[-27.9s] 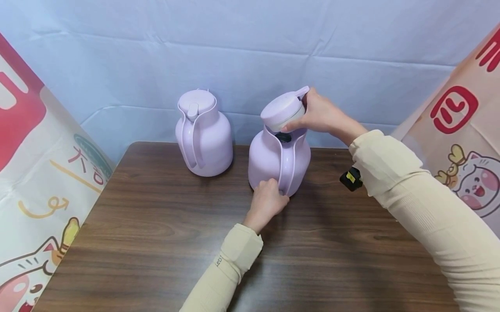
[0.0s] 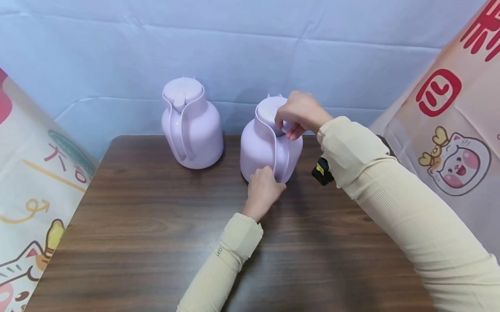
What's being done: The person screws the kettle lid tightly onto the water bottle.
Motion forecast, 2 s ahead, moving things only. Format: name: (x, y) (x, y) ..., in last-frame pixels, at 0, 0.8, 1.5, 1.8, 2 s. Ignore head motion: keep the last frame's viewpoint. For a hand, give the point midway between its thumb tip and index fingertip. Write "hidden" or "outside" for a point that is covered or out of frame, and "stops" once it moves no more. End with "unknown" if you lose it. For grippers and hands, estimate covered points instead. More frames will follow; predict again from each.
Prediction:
right hand: (288, 124) (290, 125) (293, 129) (305, 132) (307, 141)

